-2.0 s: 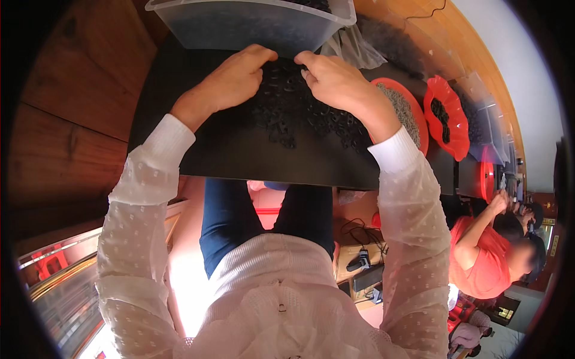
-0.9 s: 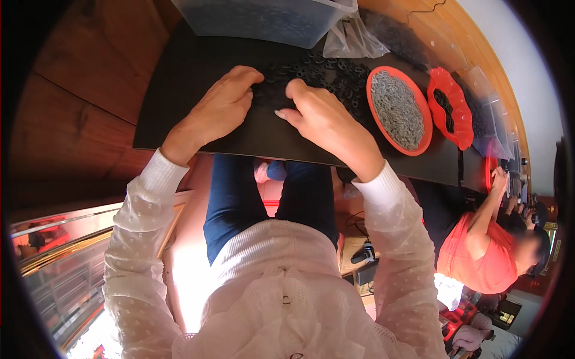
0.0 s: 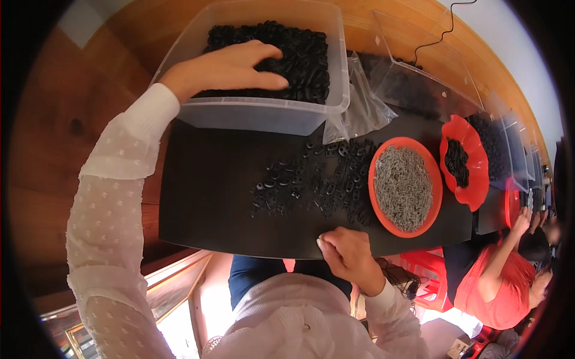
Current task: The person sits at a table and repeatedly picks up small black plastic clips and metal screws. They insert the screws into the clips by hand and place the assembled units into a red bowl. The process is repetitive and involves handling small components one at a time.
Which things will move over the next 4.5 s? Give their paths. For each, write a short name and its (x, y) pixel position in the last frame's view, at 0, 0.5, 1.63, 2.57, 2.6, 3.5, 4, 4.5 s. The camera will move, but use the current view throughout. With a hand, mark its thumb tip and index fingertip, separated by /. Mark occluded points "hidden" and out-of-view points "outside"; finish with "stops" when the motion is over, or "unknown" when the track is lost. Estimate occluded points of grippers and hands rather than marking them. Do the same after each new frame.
handful of black plastic clips: hidden (295, 77) (279, 103) hidden hidden hidden hidden hidden
handful of black plastic clips: hidden hidden hidden hidden hidden (280, 85) (262, 63) (231, 52)
left hand: (278, 83)/(274, 55) (299, 93)/(297, 71) (333, 79)/(321, 87) (328, 151)/(321, 152) (327, 143)/(321, 151) (282, 106)/(281, 73) (276, 69)/(273, 62) (259, 33)/(258, 36)

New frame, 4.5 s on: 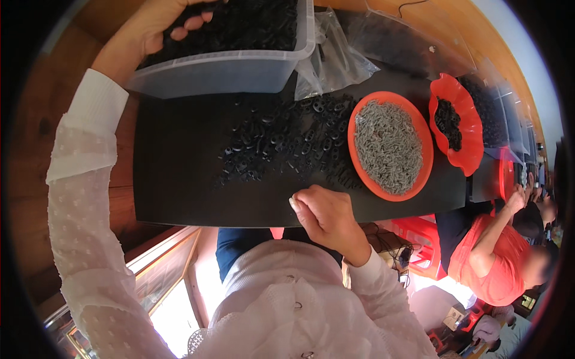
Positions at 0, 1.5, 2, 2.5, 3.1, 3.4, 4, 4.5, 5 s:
small black plastic clip insert: hidden hidden hidden hidden (285, 187) (285, 189) (283, 216) (280, 242) (278, 232)
left hand: outside (248, 118)/(264, 93) (211, 177)/(221, 156) (256, 217)/(255, 218) (232, 202)/(239, 210) (232, 198)/(239, 206) (253, 243)/(254, 247) (263, 236)/(285, 242) (274, 238)/(283, 237)
right hand: (295, 204)/(301, 201) (303, 198)/(302, 190) (295, 137)/(283, 122) (302, 155)/(295, 145) (291, 203)/(290, 183) (291, 219)/(293, 189) (292, 222)/(286, 216) (290, 243)/(280, 238) (283, 235)/(284, 228)

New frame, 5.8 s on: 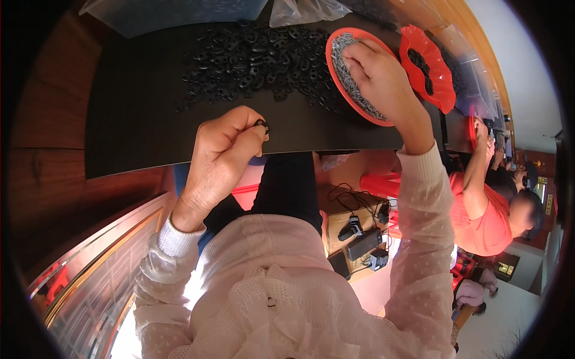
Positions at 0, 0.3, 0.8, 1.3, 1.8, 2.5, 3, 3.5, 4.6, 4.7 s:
small metal spring: hidden hidden hidden (331, 87) (259, 106) hidden hidden (268, 119) (271, 129) (272, 130)
left hand: (257, 133)/(261, 136) (258, 132)/(260, 137) (255, 132)/(261, 136) (251, 122)/(263, 127) (254, 124)/(263, 129) (257, 122)/(266, 126) (260, 128)/(263, 134) stops
right hand: (353, 59)/(351, 54) (343, 56)/(340, 51) (370, 65)/(367, 61) (336, 84)/(337, 86) (257, 96)/(266, 109) (252, 99)/(267, 108) (255, 103)/(272, 114) (271, 117)/(274, 116) (273, 130)/(282, 130) (273, 130)/(284, 130)

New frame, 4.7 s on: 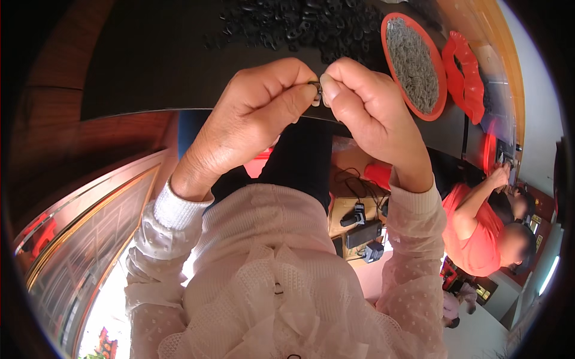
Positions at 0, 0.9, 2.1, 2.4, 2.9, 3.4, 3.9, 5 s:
small black plastic clip insert: (316, 87) (314, 89) (312, 98) (314, 99) (312, 98) (310, 100) (309, 100) (308, 95)
oval black plastic clip shell: hidden hidden hidden (321, 34) (316, 38) (317, 45) (315, 47) (311, 70)
left hand: (309, 89)/(305, 103) (306, 96)/(303, 108) (304, 102)/(305, 106) (302, 101)/(306, 107) (301, 100)/(303, 106) (298, 103)/(301, 109) (296, 104)/(299, 107) (297, 93)/(313, 96)
right hand: (323, 90)/(333, 94) (317, 80)/(328, 82) (316, 47)/(304, 30) (327, 42)/(321, 28) (324, 45)/(317, 30) (336, 52)/(323, 37) (324, 57)/(319, 42) (313, 63)/(303, 61)

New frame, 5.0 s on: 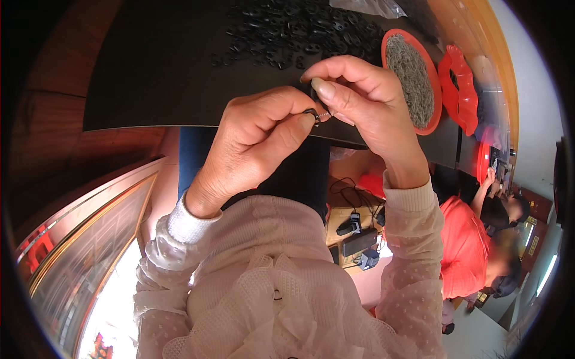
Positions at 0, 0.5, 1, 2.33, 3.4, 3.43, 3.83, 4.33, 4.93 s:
small black plastic clip insert: (312, 117) (295, 94) (300, 100) (304, 106) (310, 106) (309, 106) (311, 105) (312, 96) hidden
small metal spring: (323, 116) (306, 87) (309, 94) (315, 103) (316, 103) (316, 103) hidden hidden hidden
oval black plastic clip shell: (316, 92) (317, 91) (314, 99) (327, 99) (326, 97) (325, 97) (321, 101) (322, 94) (312, 88)
left hand: (302, 115)/(316, 118) (282, 91)/(304, 96) (284, 95)/(303, 104) (290, 105)/(302, 116) (297, 103)/(306, 118) (297, 103)/(306, 118) (300, 101)/(309, 114) (306, 95)/(313, 107) (302, 87)/(311, 103)
right hand: (318, 86)/(308, 83) (326, 81)/(317, 87) (320, 88)/(306, 91) (327, 80)/(327, 101) (325, 81)/(327, 98) (325, 81)/(327, 97) (318, 88)/(322, 103) (321, 80)/(325, 96) (316, 83)/(324, 76)

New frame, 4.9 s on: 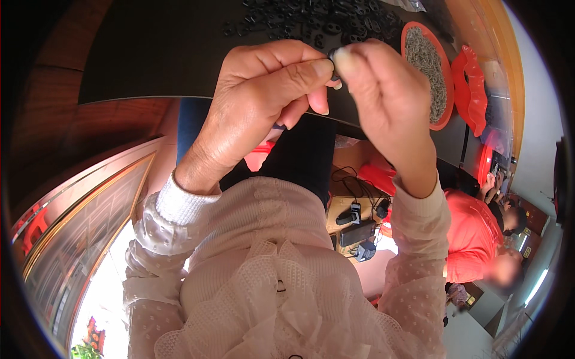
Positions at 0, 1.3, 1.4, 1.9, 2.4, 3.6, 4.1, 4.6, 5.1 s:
oval black plastic clip shell: (333, 66) (336, 104) (336, 105) (333, 110) (334, 109) hidden hidden hidden hidden
small black plastic clip insert: hidden hidden hidden hidden hidden (345, 42) (313, 48) (326, 60) hidden
left hand: (324, 63)/(330, 82) (320, 102)/(311, 114) (318, 103)/(305, 114) (315, 110)/(316, 113) (324, 95)/(303, 122) (335, 108)/(303, 119) (327, 107)/(305, 124) (330, 61)/(326, 98) (316, 81)/(315, 103)
right hand: (338, 61)/(346, 55) (311, 120)/(351, 109) (312, 120)/(349, 109) (312, 127)/(348, 109) (325, 123)/(347, 122) (357, 52)/(358, 42) (330, 61)/(335, 53) (333, 73)/(335, 59) (338, 84)/(334, 57)

